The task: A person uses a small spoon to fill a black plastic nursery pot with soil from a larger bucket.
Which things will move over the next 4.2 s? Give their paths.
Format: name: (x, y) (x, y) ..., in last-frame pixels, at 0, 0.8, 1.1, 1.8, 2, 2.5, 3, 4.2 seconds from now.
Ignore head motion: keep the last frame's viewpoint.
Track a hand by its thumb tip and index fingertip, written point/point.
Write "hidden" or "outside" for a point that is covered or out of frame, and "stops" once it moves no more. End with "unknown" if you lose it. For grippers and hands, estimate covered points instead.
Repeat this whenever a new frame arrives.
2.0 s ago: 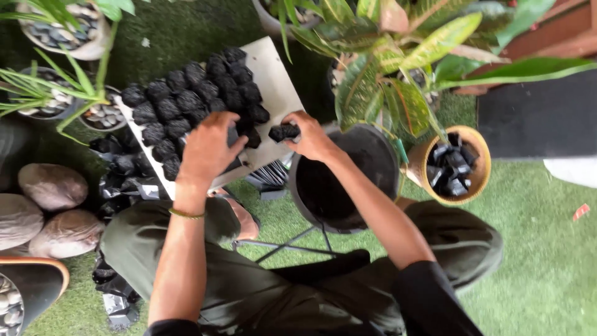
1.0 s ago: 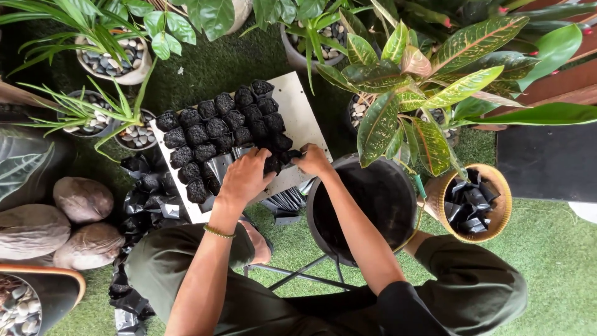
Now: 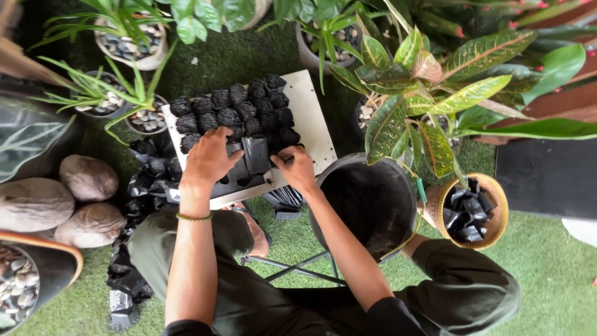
soil-filled black nursery bag: (287, 157) hidden hidden (308, 152) stops
black plastic nursery bag: (256, 154) (255, 153) (267, 144) (390, 203) (400, 212) (396, 208) (396, 214) (399, 206)
left hand: (239, 154)/(230, 134) (243, 154)/(234, 135) (246, 141)/(240, 123) (384, 185)/(379, 182) (395, 202)/(392, 200) (387, 196)/(387, 194) (395, 209)/(391, 210) (384, 205)/(386, 206)
right hand: (273, 156)/(279, 154) (264, 151)/(269, 148) (272, 145)/(276, 141) (394, 205)/(393, 200) (400, 210)/(399, 205) (402, 212)/(408, 209) (392, 217)/(395, 215) (408, 211)/(412, 200)

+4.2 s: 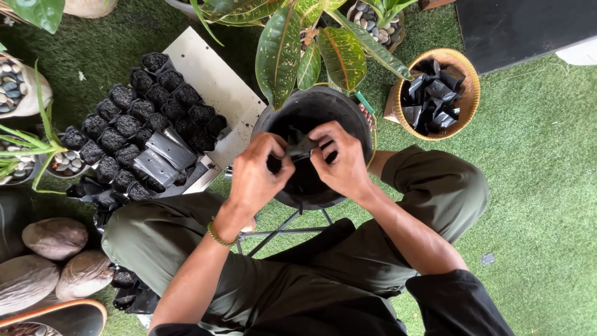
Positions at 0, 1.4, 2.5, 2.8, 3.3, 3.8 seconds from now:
left hand: (282, 156)/(281, 157) (280, 165)/(273, 161) (268, 158)/(275, 166) (286, 158)/(278, 163) (287, 161)/(279, 162) (291, 159)/(282, 160)
right hand: (315, 148)/(312, 135) (312, 145)/(305, 140) (314, 157)/(314, 167) (308, 150)/(309, 158) (312, 147)/(309, 145) (309, 148)/(303, 146)

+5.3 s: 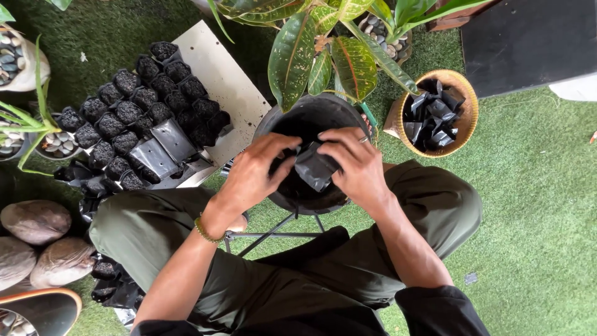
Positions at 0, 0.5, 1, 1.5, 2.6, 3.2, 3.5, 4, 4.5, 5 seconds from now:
black plastic nursery bag: (314, 165) (314, 160) (313, 155) (316, 156) (313, 158) (302, 163) (300, 169) (299, 159) (269, 168) (260, 158)
left hand: (294, 158)/(299, 142) (289, 160)/(293, 150) (288, 156)/(291, 148) (293, 156)/(290, 151) (287, 147)/(291, 169) (307, 181)/(309, 138) (309, 183)/(313, 144) (310, 174)/(311, 136) (291, 187)/(287, 143) (282, 176)/(276, 135)
right hand: (329, 150)/(322, 154) (326, 150)/(329, 139) (304, 171)/(298, 158) (317, 163)/(307, 152) (309, 173)/(303, 164) (296, 187)/(308, 177) (286, 193)/(308, 178) (305, 190)/(311, 169) (298, 235)/(286, 208) (294, 182)/(295, 184)

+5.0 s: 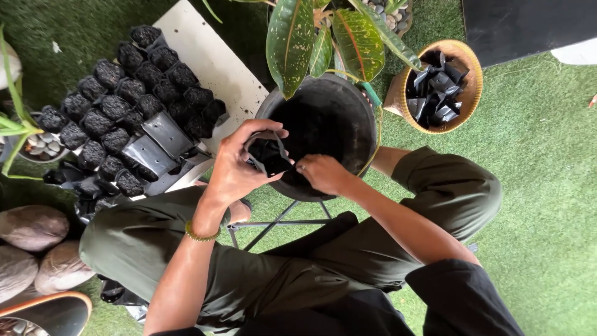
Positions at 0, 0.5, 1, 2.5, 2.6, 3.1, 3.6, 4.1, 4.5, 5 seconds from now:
black plastic nursery bag: (269, 154) (277, 155) (285, 153) (292, 141) (292, 142) (298, 151) (295, 148) (289, 149) (286, 143) (288, 150)
small metal spoon: hidden hidden hidden (369, 131) (368, 133) (351, 142) (324, 161) (316, 172) (314, 167) (312, 167)
left hand: (293, 172)/(284, 128) (296, 172)/(292, 128) (301, 174)/(299, 130) (304, 156)/(296, 119) (304, 157)/(298, 122) (309, 166)/(310, 135) (314, 164)/(315, 127) (304, 162)/(300, 125) (304, 161)/(300, 120) (309, 161)/(307, 128)
right hand: (298, 171)/(299, 172) (327, 146)/(332, 147) (307, 154)/(308, 156) (403, 123)/(386, 125) (401, 125)/(384, 127) (370, 136)/(357, 138) (337, 179)/(326, 174) (347, 194)/(325, 192) (341, 191)/(323, 187) (337, 188)/(316, 182)

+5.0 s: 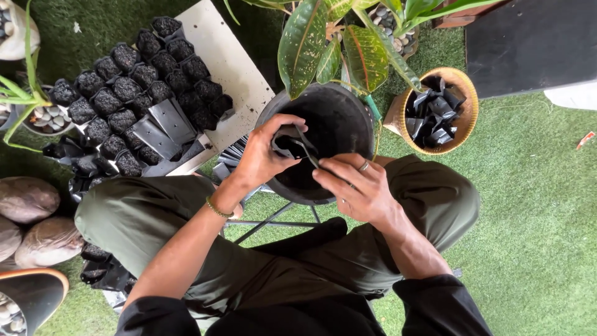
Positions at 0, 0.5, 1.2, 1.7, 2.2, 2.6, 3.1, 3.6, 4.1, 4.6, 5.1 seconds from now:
black plastic nursery bag: (290, 143) (289, 144) (297, 142) (301, 148) (306, 155) (289, 140) (284, 144) (285, 141) (283, 134) (292, 138) (296, 144)
small metal spoon: (312, 159) (315, 160) (363, 152) (333, 146) (332, 152) (334, 124) (322, 140) (314, 144) (357, 132) (360, 147) (322, 149)
left hand: (309, 157)/(310, 123) (304, 157)/(308, 124) (300, 157)/(305, 120) (304, 160)/(310, 123) (313, 180)/(324, 134) (297, 156)/(295, 116) (296, 159)/(287, 116) (301, 157)/(294, 114) (300, 148)/(292, 108) (308, 154)/(298, 114) (315, 160)/(312, 126)
right hand: (332, 181)/(313, 173) (336, 178)/(314, 174) (299, 163)/(304, 150) (311, 155)/(323, 141) (316, 150)/(318, 144) (340, 122)/(334, 119) (319, 139)/(320, 141) (312, 139)/(310, 141) (394, 129)/(379, 129) (397, 146)/(382, 149) (343, 162)/(331, 158)

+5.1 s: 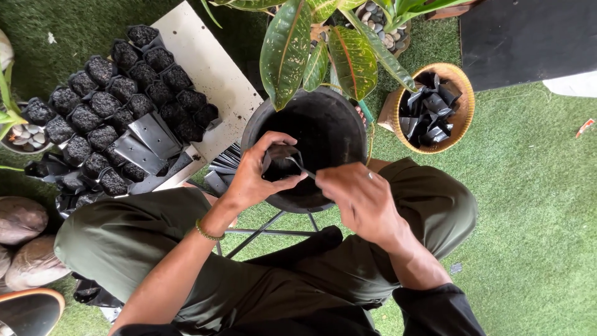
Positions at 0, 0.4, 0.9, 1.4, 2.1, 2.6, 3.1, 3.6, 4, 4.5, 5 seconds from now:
black plastic nursery bag: (282, 162) (281, 161) (278, 164) (277, 165) (283, 164) (282, 161) (274, 155) (266, 157) (262, 162) (254, 155) (268, 153)
small metal spoon: (307, 172) (314, 185) (301, 196) (303, 192) (309, 185) (310, 183) (367, 161) (327, 135) (316, 138) (305, 142) (359, 141)
left hand: (303, 179)/(297, 143) (297, 174)/(289, 135) (302, 182)/(294, 144) (298, 179)/(294, 143) (298, 175)/(296, 139) (298, 176)/(293, 136) (297, 165)/(284, 136) (289, 169)/(281, 133) (285, 178)/(272, 136) (277, 170)/(260, 131) (284, 168)/(276, 127)
right hand: (329, 185)/(317, 182) (344, 218)/(332, 212) (319, 227)/(309, 222) (333, 228)/(314, 217) (336, 214)/(317, 207) (340, 212)/(322, 205) (415, 170)/(400, 163) (338, 131)/(335, 129) (303, 142)/(301, 142) (323, 135)/(318, 134) (399, 139)/(386, 137)

